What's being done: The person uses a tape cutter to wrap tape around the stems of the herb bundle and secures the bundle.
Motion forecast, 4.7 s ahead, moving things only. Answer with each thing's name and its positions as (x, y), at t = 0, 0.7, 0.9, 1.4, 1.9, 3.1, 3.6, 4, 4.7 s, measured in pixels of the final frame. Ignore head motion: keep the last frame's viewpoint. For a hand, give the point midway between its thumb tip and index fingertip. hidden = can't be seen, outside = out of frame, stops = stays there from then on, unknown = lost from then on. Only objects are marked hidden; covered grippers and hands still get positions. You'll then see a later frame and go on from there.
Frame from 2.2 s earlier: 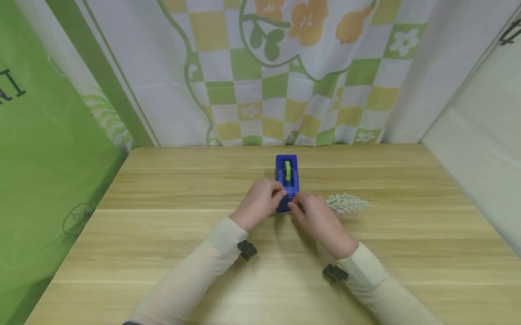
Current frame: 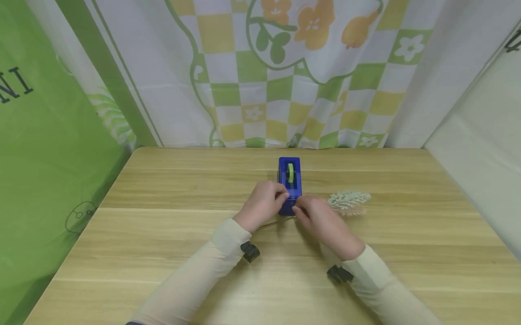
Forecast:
green and pink herb bundle: (344, 203) (352, 206) (354, 207) (351, 212) (352, 213) (355, 214) (356, 220) (355, 218) (352, 216)
left hand: (293, 195) (292, 195) (296, 203) (295, 216) stops

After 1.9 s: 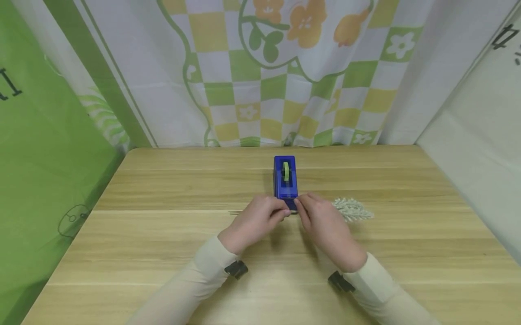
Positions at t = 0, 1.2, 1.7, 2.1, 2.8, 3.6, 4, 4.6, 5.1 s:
right hand: (298, 204) (294, 214) (294, 214) (293, 216) (293, 214) (293, 217) (293, 217) (293, 218) (300, 225)

